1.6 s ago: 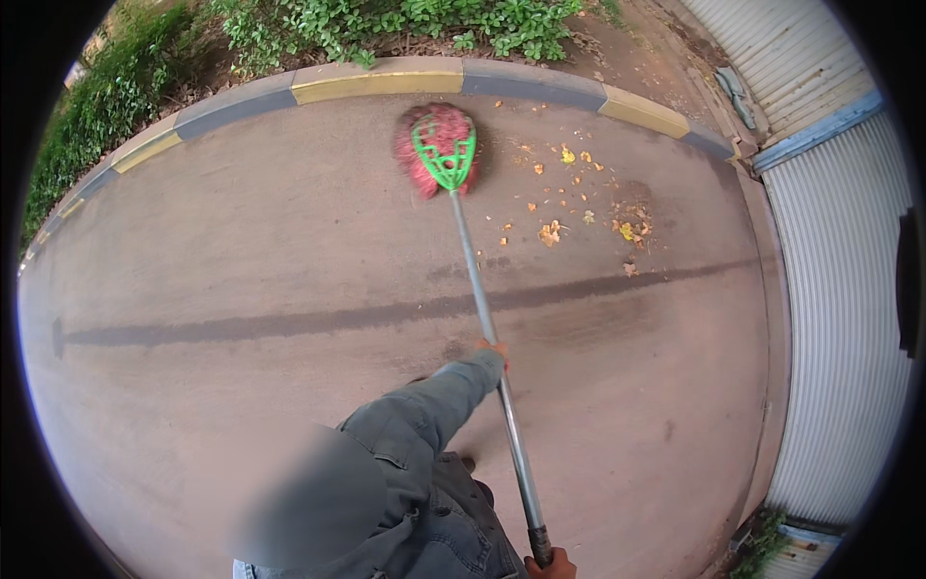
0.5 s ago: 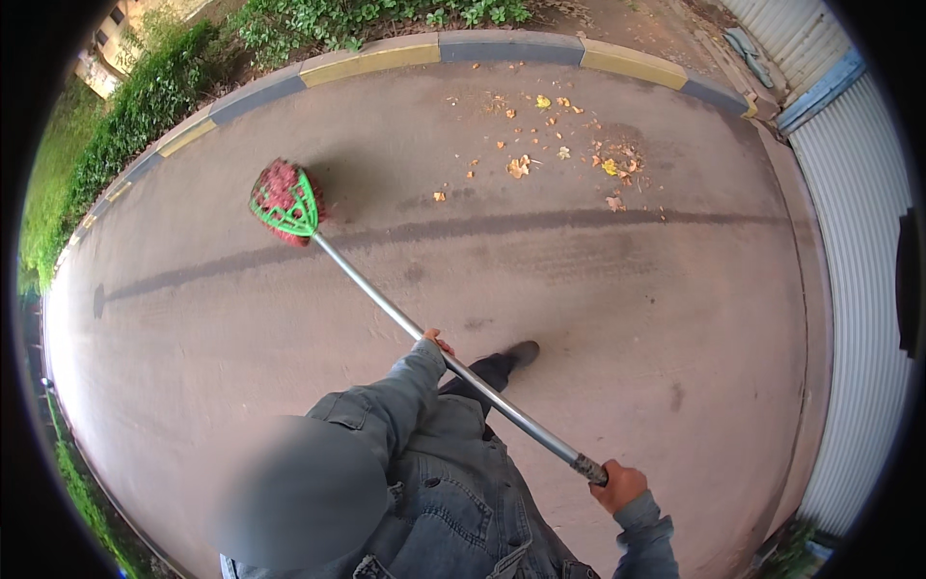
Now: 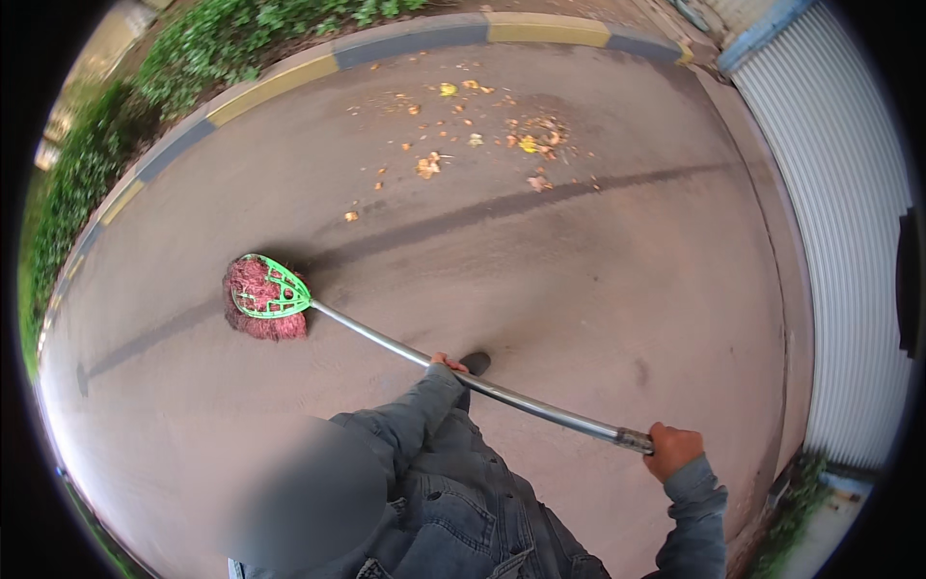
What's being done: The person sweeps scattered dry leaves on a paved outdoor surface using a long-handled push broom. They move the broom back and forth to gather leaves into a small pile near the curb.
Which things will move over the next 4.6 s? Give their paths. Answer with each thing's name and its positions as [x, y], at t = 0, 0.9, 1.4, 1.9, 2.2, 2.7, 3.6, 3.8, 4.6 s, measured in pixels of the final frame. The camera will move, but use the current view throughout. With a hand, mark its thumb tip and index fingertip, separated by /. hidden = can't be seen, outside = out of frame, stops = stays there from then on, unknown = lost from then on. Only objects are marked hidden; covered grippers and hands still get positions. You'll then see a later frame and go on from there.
long-handled broom with green head and red bristles: [275, 294] [546, 147] [357, 104] [206, 99] [218, 84] [297, 78] [350, 58] [302, 61] [269, 69]
pile of dry yellow and brown leaves: [492, 136] [519, 128] [512, 125] stops
left hand: [442, 354]/[443, 362] [568, 432]/[562, 436] [458, 360]/[454, 367] [289, 209]/[287, 214] [280, 167]/[275, 169] [317, 238]/[313, 241] [282, 302]/[279, 304] [287, 281]/[281, 282] [318, 208]/[310, 210]
right hand: [652, 449]/[660, 442] outside [501, 574]/[511, 574] [366, 321]/[373, 314] [301, 199]/[307, 188] [219, 379]/[221, 380] [172, 453]/[175, 457] [205, 461]/[208, 465] [247, 344]/[246, 339]

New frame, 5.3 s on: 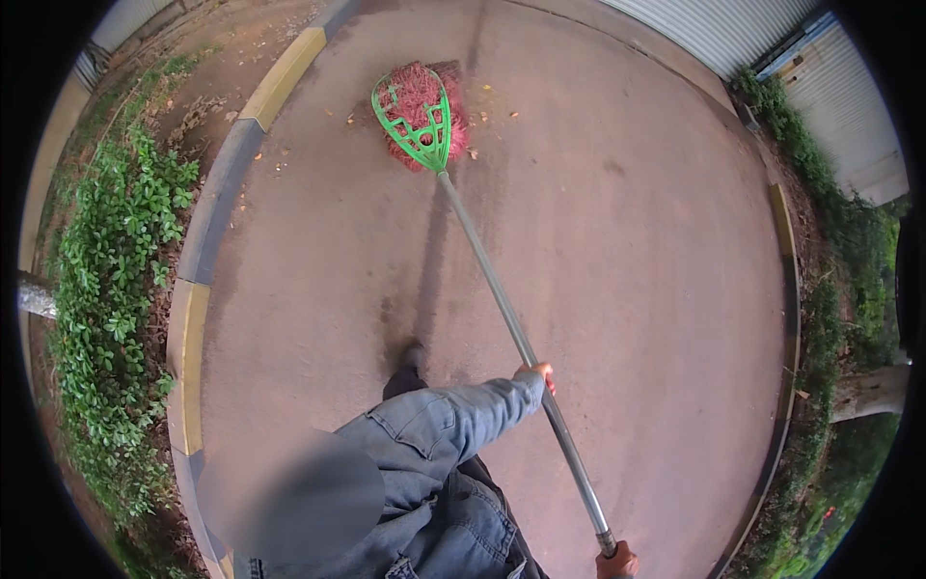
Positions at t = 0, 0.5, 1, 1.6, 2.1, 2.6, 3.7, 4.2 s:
long-handled broom with green head and red bristles: [420, 127] [299, 203] [233, 235] [329, 115] [317, 105] [254, 145] [285, 84] [325, 78]
pile of dry yellow and brown leaves: [470, 130] [444, 119] stops
left hand: [549, 368]/[547, 374] [489, 364]/[488, 371] [402, 272]/[403, 279] [436, 268]/[434, 274] [465, 289]/[463, 295] [404, 254]/[401, 258] [390, 238]/[387, 243] [391, 248]/[387, 252]
right hand: [609, 554]/[614, 554] [627, 510]/[631, 508] [624, 296]/[627, 290] [568, 416]/[573, 415] [595, 472]/[599, 469] [574, 317]/[577, 317] [492, 364]/[496, 365] [431, 381]/[433, 382]

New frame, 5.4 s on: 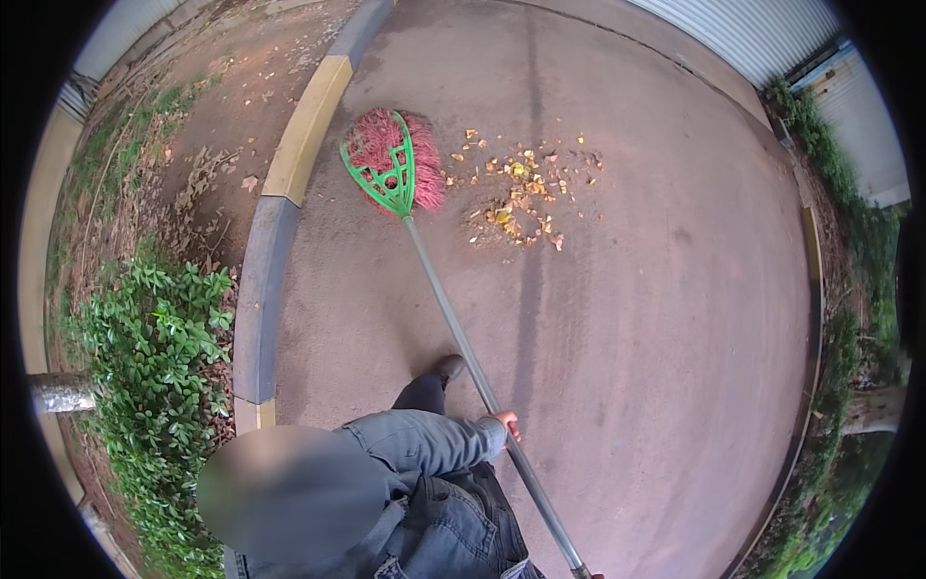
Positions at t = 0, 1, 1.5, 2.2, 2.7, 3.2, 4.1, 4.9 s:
long-handled broom with green head and red bristles: [388, 171] [391, 130] [386, 155] [380, 200] [474, 299] [572, 237] [755, 223] [635, 253]
pile of dry yellow and brown leaves: [521, 191] [521, 191] [521, 191] [521, 191] [521, 191] [521, 191] [765, 245] [749, 240]
left hand: [514, 416]/[512, 424] [507, 365]/[504, 375] [485, 341]/[482, 351] [518, 409]/[514, 415] [510, 378]/[509, 388] [587, 364]/[586, 371] [710, 391]/[707, 390] [661, 373]/[662, 380]
right hand: outside [576, 555]/[581, 555] [567, 541]/[573, 541] [624, 559]/[629, 560] [649, 535]/[663, 532] [697, 495]/[709, 495] [694, 520]/[696, 524] [751, 453]/[756, 451]

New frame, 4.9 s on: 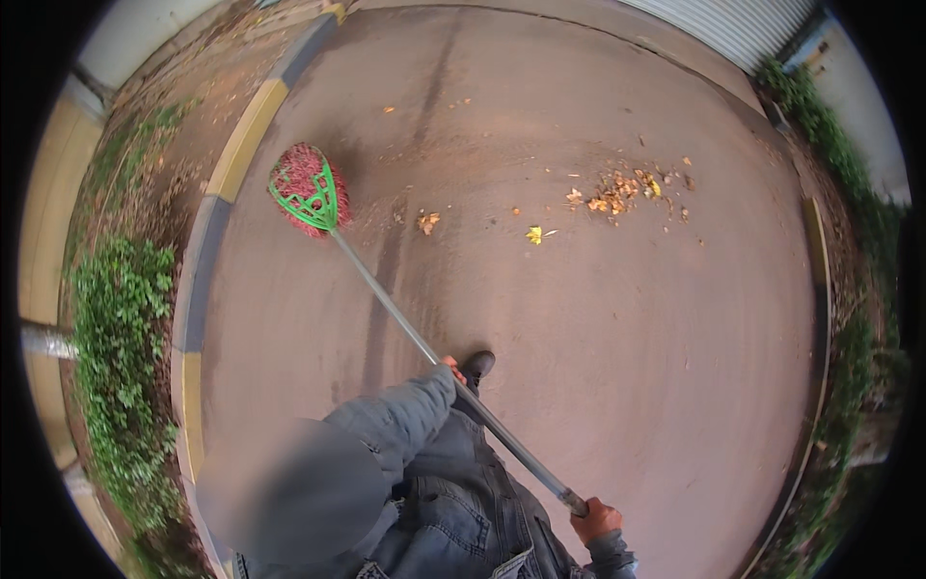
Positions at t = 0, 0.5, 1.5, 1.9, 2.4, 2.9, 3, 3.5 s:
long-handled broom with green head and red bristles: [311, 195] [308, 224] [686, 167] [485, 135] [280, 165] [326, 155] [369, 151] [617, 143]
pile of dry yellow and brown leaves: [625, 191] [625, 191] [698, 218] [637, 193] [637, 193] [637, 193] [637, 193] [646, 183]
left hand: [453, 358]/[451, 367] [420, 324]/[419, 332] [666, 404]/[661, 404] [585, 370]/[581, 372] [392, 278]/[392, 285] [431, 274]/[427, 279] [472, 304]/[472, 308] [587, 387]/[581, 386]
right hand: [576, 515]/[589, 514] [583, 434]/[600, 428] [637, 568]/[640, 571] [634, 532]/[641, 531] [523, 379]/[539, 374] [548, 377]/[558, 375] [566, 439]/[575, 440] [515, 576]/[526, 578]

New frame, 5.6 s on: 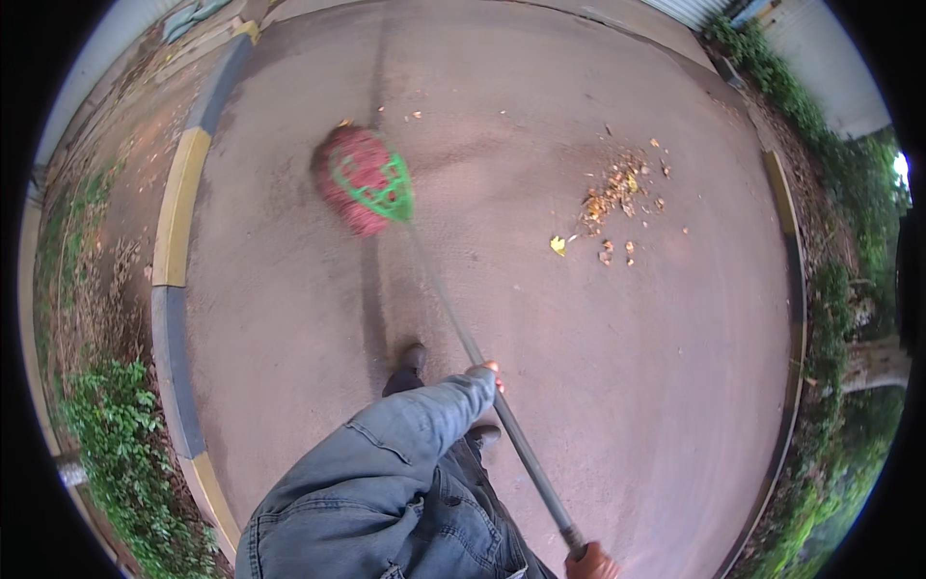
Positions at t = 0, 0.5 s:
long-handled broom with green head and red bristles: [370, 182] [562, 127]
left hand: [496, 367]/[496, 370] [592, 411]/[586, 414]
right hand: [583, 549]/[593, 549] outside

